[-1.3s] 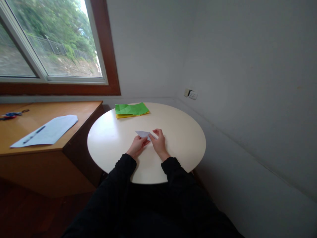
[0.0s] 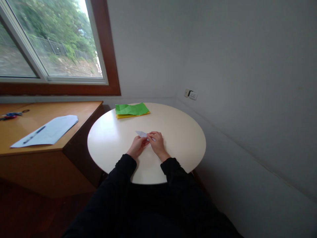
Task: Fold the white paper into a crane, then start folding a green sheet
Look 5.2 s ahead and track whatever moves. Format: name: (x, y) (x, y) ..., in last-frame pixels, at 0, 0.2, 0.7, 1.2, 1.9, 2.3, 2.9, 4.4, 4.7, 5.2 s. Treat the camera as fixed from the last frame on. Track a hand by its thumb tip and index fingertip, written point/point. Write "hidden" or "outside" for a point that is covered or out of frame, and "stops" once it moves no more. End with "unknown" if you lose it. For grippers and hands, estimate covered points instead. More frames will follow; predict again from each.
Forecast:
left hand: (149, 137)/(149, 136) (148, 134)/(148, 135) (146, 133)/(147, 135) (146, 133)/(146, 135) (146, 133)/(146, 133) (148, 133)/(148, 135) (143, 131)/(144, 133) (147, 134)/(149, 133) stops
right hand: (148, 136)/(146, 136) (147, 136)/(144, 135) (150, 133)/(149, 134) (148, 135)/(148, 137) (147, 135)/(148, 139) (144, 138)/(145, 143) (143, 142)/(145, 146) (144, 139)/(145, 145) (143, 140)/(145, 145) (146, 136)/(146, 145)

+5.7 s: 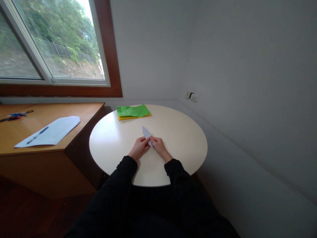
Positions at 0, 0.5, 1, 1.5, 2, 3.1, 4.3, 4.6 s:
folded white paper: (148, 137) (147, 139) (150, 142) (150, 140) (149, 150) (149, 156) (151, 157) (151, 158)
left hand: (151, 137)/(152, 139) (150, 137)/(151, 140) (153, 140)/(154, 143) (154, 139)/(154, 143) (153, 150)/(151, 155) (146, 166)/(150, 158) (148, 162)/(152, 162) (144, 171)/(151, 166)
right hand: (149, 136)/(150, 143) (152, 135)/(152, 139) (151, 136)/(154, 140) (152, 136)/(154, 139) (153, 147)/(150, 146) (153, 153)/(151, 156) (155, 159)/(153, 162) (154, 162)/(152, 164)

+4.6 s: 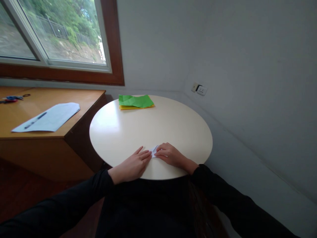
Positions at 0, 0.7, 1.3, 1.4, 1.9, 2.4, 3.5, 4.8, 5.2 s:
right hand: (157, 155)/(155, 157) (155, 153)/(155, 155) (154, 152)/(155, 154) (154, 153)/(155, 154) (154, 152)/(155, 154) (153, 153)/(155, 154) (153, 153)/(154, 154) (157, 151)/(155, 153) (159, 150)/(156, 150)

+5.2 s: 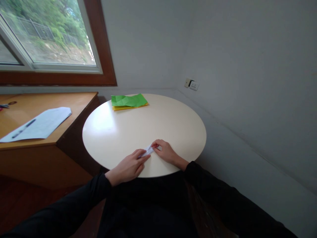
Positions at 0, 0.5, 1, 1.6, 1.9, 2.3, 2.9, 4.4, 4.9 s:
left hand: (143, 164)/(151, 156) (143, 164)/(151, 155) (144, 163)/(151, 154) (144, 163)/(151, 155) (143, 162)/(150, 155) (145, 158)/(150, 153) (145, 151)/(149, 154) (143, 158)/(148, 153) (142, 160)/(149, 152)
right hand: (154, 148)/(152, 148) (154, 148)/(152, 150) (154, 148)/(151, 150) (156, 146)/(153, 147) (160, 149)/(154, 147) (153, 163)/(149, 160) (152, 148)/(148, 145) (150, 151)/(150, 151) (150, 150)/(149, 152)

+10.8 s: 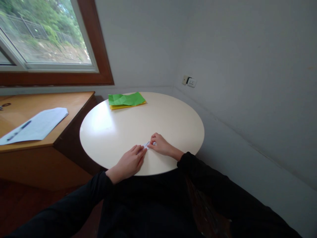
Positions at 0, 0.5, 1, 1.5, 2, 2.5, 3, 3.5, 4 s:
folded white paper: (146, 145) (147, 145) (148, 145) (148, 145) (149, 142) (148, 137) (151, 125) (148, 126) (149, 127)
left hand: (144, 157)/(149, 151) (143, 157)/(149, 151) (144, 157)/(149, 150) (143, 156)/(149, 151) (145, 150)/(149, 147) (146, 139)/(148, 138) (149, 128)/(148, 127) (149, 129)/(149, 128) (150, 129)/(149, 131)
right hand: (148, 145)/(150, 148) (149, 145)/(152, 147) (151, 144)/(154, 146) (154, 143)/(155, 145) (157, 137)/(157, 137) (157, 140)/(161, 141) (149, 128)/(152, 128) stops

